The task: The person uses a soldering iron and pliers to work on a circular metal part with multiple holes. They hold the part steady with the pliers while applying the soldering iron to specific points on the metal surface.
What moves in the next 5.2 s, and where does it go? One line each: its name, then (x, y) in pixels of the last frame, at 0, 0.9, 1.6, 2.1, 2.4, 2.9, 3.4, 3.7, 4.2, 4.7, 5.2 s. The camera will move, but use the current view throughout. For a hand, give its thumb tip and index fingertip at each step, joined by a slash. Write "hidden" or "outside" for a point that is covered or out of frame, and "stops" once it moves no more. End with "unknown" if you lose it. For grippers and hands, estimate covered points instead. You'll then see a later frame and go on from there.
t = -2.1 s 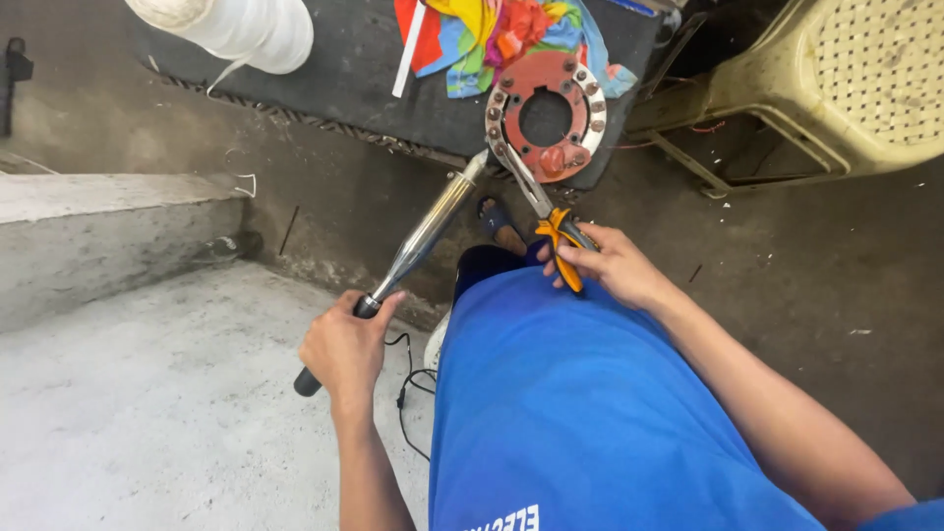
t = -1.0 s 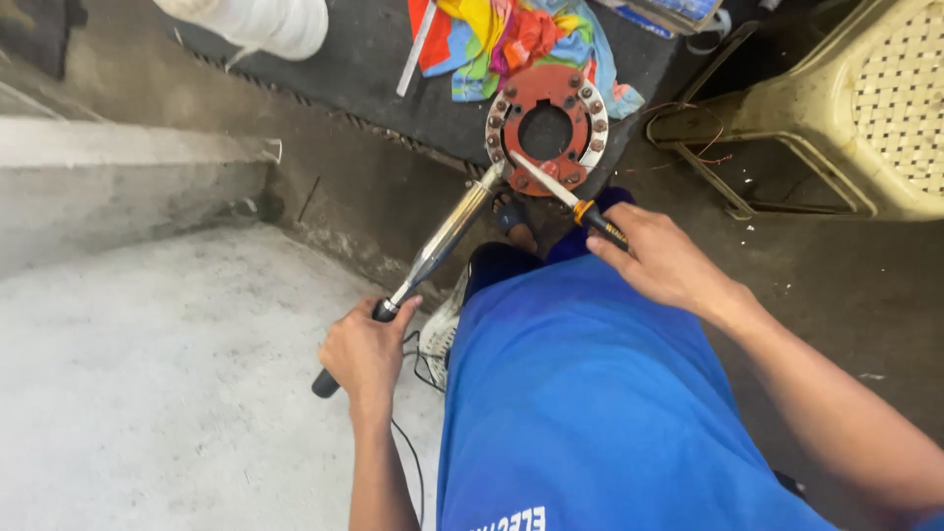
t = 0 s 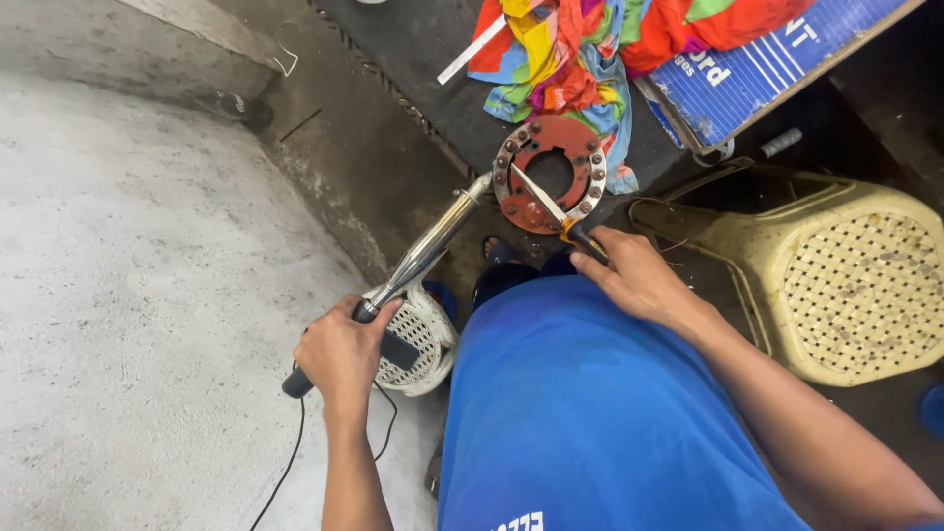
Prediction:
soldering iron with black handle: (391, 285) (406, 286) (414, 287) (413, 284) (406, 301) (427, 291) (436, 294) (431, 293) (428, 293) (425, 295) (415, 295)
orange and black needle-nose pliers: (568, 224) (562, 228) (582, 209) (592, 202) (597, 196) (595, 191) (594, 189) (594, 187) (593, 192) stops
left hand: (396, 303)/(365, 312) (409, 307)/(382, 315) (418, 308)/(390, 318) (416, 310)/(396, 321) (410, 322)/(389, 329) (434, 314)/(413, 326) (438, 315)/(420, 330) (435, 319)/(419, 333) (433, 317)/(415, 333) (432, 317)/(414, 331) (424, 315)/(400, 324)
right hand: (575, 258)/(587, 258) (565, 261)/(574, 263) (604, 251)/(611, 232) (630, 242)/(625, 222) (631, 240)/(624, 214) (631, 234)/(625, 207) (628, 230)/(624, 204) (624, 228)/(623, 203) (627, 230)/(622, 205) (626, 230)/(620, 206) (618, 230)/(610, 203)

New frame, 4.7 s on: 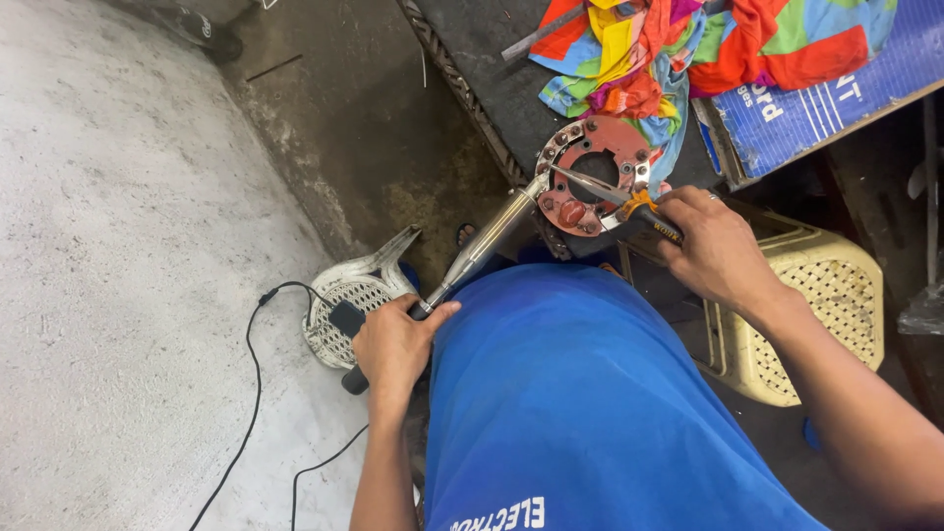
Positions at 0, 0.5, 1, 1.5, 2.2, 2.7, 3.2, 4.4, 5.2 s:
soldering iron with black handle: (447, 282) (438, 281) (429, 263) (429, 269) (427, 274) (427, 276) (428, 279) (427, 266) (432, 271)
orange and black needle-nose pliers: (628, 202) (627, 203) (626, 210) (615, 217) (619, 213) (613, 216) (611, 220) (622, 204) (626, 201)
left hand: (455, 307)/(428, 319) (448, 304)/(416, 310) (435, 295)/(399, 303) (436, 292)/(402, 303) (435, 297)/(401, 306) (436, 300)/(403, 310) (435, 301)/(401, 311) (431, 287)/(399, 291) (439, 291)/(402, 292)
right hand: (661, 245)/(658, 220) (655, 244)/(649, 215) (649, 254)/(641, 224) (640, 257)/(633, 230) (640, 256)/(633, 248) (632, 262)/(631, 240) (634, 268)/(632, 254) (651, 242)/(650, 235) (649, 236)/(653, 224)

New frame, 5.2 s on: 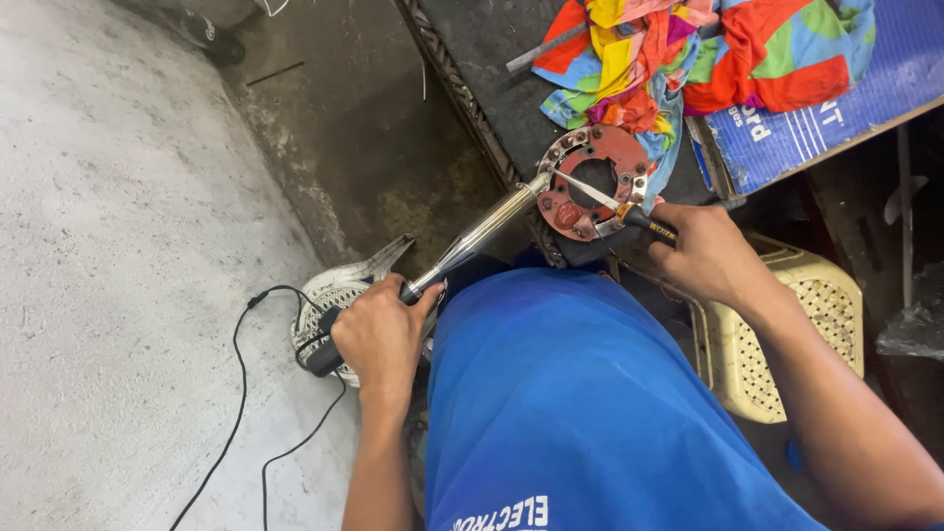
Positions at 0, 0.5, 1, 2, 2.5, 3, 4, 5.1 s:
soldering iron with black handle: (431, 273) (423, 268) (424, 268) (403, 268) (412, 279) (417, 283) (405, 274) (402, 271)
orange and black needle-nose pliers: (622, 211) (622, 208) (645, 205) (608, 250) (601, 241) (601, 238) (590, 240) (590, 241)
left hand: (437, 292)/(400, 293) (430, 289)/(392, 286) (433, 281)/(390, 277) (415, 292)/(376, 298) (423, 304)/(387, 314) (426, 307)/(388, 316) (410, 297)/(377, 307) (406, 295)/(375, 303)
right hand: (644, 245)/(648, 235) (650, 248)/(650, 235) (675, 245)/(658, 232) (612, 287)/(599, 276) (609, 279)/(599, 272) (607, 277)/(598, 270) (593, 284)/(586, 278) (596, 286)/(593, 275)

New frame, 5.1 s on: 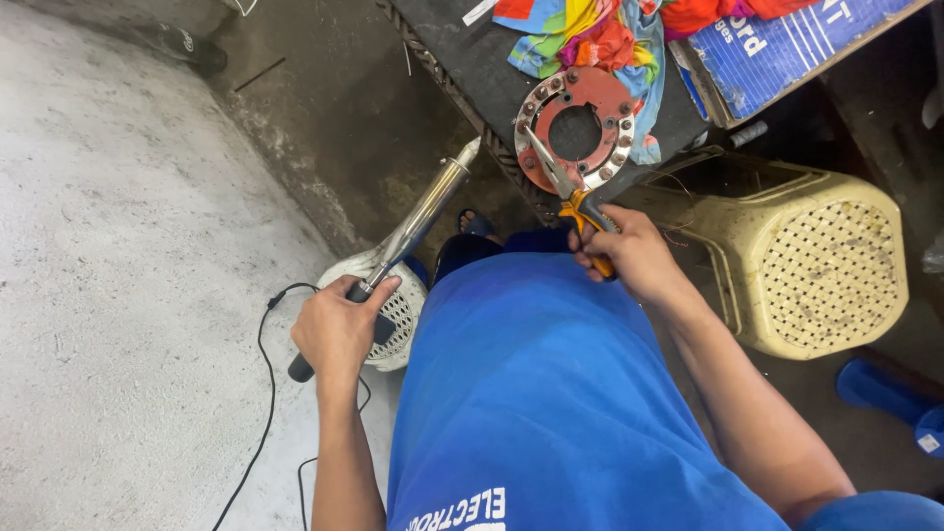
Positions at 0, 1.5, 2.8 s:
soldering iron with black handle: (388, 258) (435, 263) (449, 256)
orange and black needle-nose pliers: (572, 201) (616, 153) (593, 180)
left hand: (394, 282)/(366, 294) (443, 280)/(413, 292) (456, 292)/(431, 294)
right hand: (585, 247)/(581, 236) (647, 182)/(648, 178) (614, 225)/(612, 218)

